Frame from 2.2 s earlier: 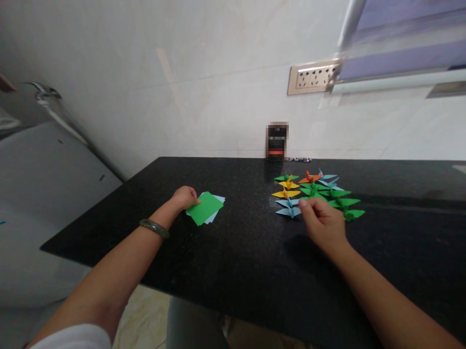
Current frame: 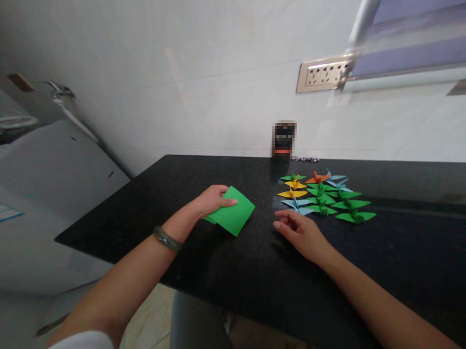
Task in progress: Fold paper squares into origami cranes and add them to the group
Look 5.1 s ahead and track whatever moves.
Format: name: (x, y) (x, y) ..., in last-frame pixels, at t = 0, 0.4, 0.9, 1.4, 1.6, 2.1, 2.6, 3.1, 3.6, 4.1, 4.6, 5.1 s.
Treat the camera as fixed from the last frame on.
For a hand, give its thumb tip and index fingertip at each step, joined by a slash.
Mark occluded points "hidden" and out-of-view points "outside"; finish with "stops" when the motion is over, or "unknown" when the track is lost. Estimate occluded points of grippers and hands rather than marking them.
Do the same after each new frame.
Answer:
green origami paper sheet: (232, 210) (289, 203) (282, 202) (286, 210) (285, 210) (285, 210) (285, 217) (285, 219) (288, 213) (287, 213) (280, 239) (280, 241)
left hand: (240, 203)/(237, 200) (256, 175)/(262, 186) (270, 199)/(278, 197) (283, 211)/(282, 204) (283, 212)/(282, 204) (282, 208)/(282, 211) (283, 213)/(282, 214) (283, 214)/(281, 220) (285, 210)/(285, 215) (284, 211)/(281, 216) (278, 227)/(281, 230) (275, 218)/(275, 219)
right hand: (276, 223)/(274, 216) (302, 211)/(296, 208) (295, 209)/(295, 210) (294, 208)/(302, 198) (294, 206)/(295, 210) (296, 205)/(299, 214) (291, 210)/(297, 219) (288, 211)/(291, 218) (281, 219)/(282, 216) (296, 208)/(296, 214) (280, 230)/(280, 236) (284, 231)/(283, 237)

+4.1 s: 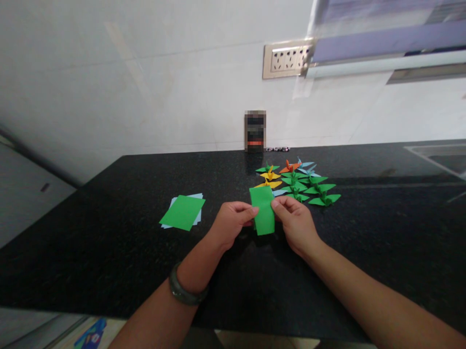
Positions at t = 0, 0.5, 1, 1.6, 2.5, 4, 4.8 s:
green origami paper sheet: (263, 210) (257, 240) (257, 242) (248, 233) (250, 205) (262, 218) (256, 219)
left hand: (261, 207)/(258, 212) (256, 225)/(259, 227) (252, 216)/(253, 216) (242, 208)/(239, 215) (256, 205)/(256, 204) (264, 215)/(262, 218) (257, 209)/(255, 217)
right hand: (271, 201)/(272, 208) (259, 227)/(259, 233) (262, 228)/(262, 234) (258, 221)/(258, 219) (262, 217)/(260, 222) (266, 207)/(269, 217) (264, 215)/(266, 224)

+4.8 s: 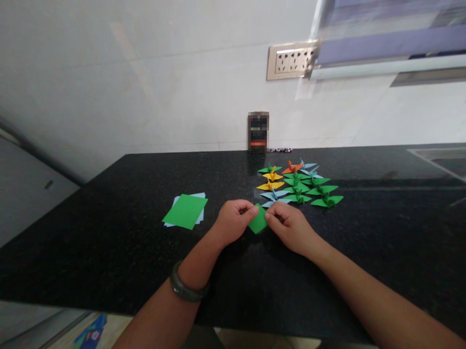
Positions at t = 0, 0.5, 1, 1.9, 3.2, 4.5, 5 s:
left hand: (260, 209)/(258, 217) (254, 205)/(254, 212) (255, 205)/(256, 214) (255, 203)/(256, 210) (254, 202)/(254, 207) (262, 208)/(263, 208) (264, 212)/(263, 218)
right hand: (267, 215)/(269, 224) (264, 215)/(266, 213) (262, 219)/(267, 217) (267, 207)/(265, 211) (265, 210)/(264, 217) (267, 214)/(265, 210) (271, 209)/(264, 204)

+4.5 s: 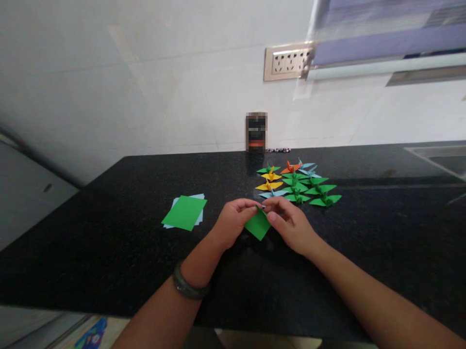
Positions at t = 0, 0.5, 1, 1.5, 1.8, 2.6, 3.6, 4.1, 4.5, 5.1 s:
green origami paper sheet: (258, 223) (260, 223) (255, 224) (254, 226) (248, 225) (252, 218) (255, 221) stops
left hand: (260, 209)/(262, 209) (263, 213)/(262, 218) (261, 212)/(261, 214) (259, 214)/(260, 214) (254, 216)/(255, 214) (255, 208)/(253, 207) (259, 213)/(254, 217) stops
right hand: (265, 215)/(263, 210) (270, 210)/(262, 204) (272, 221)/(258, 220) (267, 219)/(257, 216) (263, 224)/(255, 223) (260, 211)/(260, 211) (258, 216)/(268, 224) (258, 217)/(268, 223) (260, 214)/(269, 224) (261, 210)/(269, 224)

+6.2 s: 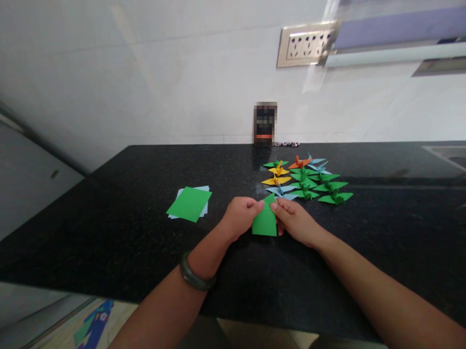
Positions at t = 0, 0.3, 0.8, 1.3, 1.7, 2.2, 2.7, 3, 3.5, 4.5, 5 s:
green origami paper sheet: (265, 217) (269, 216) (273, 222) (265, 200) (271, 211) (263, 215) (261, 217) (264, 212) (265, 216) (261, 206) (269, 213)
left hand: (266, 203)/(261, 216) (266, 207)/(263, 217) (272, 211)/(267, 224) (268, 199)/(265, 206) (272, 209)/(274, 214) (265, 205)/(268, 205) (264, 202)/(268, 209) (267, 201)/(264, 206) (269, 206)/(265, 212) (262, 202)/(259, 202) (268, 201)/(266, 214)
right hand: (268, 206)/(276, 217) (268, 203)/(276, 214) (279, 192)/(279, 211) (275, 217)/(261, 214) (276, 202)/(272, 201) (275, 216)/(262, 212) (276, 219)/(262, 215) (266, 212)/(268, 206) (267, 210)/(271, 213) (271, 214)/(272, 192) (269, 213)/(276, 226)

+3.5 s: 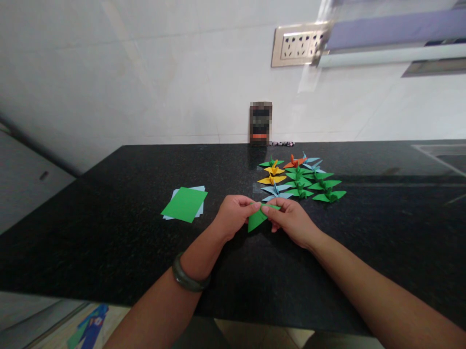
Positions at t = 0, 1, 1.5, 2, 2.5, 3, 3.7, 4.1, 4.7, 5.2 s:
green origami paper sheet: (259, 215) (256, 205) (264, 212) (261, 206) (266, 207) (271, 217) (272, 213) (268, 202) (272, 207) (276, 220)
left hand: (264, 205)/(260, 211) (256, 201)/(254, 202) (262, 200)/(260, 213) (258, 195)/(259, 210) (259, 197)/(261, 208) (268, 205)/(268, 220) (268, 201)/(265, 221) (260, 193)/(260, 210) (273, 209)/(266, 215) (270, 220)/(264, 232)
right hand: (261, 209)/(266, 212) (265, 213)/(266, 191) (264, 212)/(271, 224) (267, 206)/(267, 215) (264, 211)/(264, 210) (274, 213)/(268, 212) (268, 212)/(267, 200) (267, 204)/(270, 207) (270, 202)/(274, 211) (268, 204)/(273, 211)

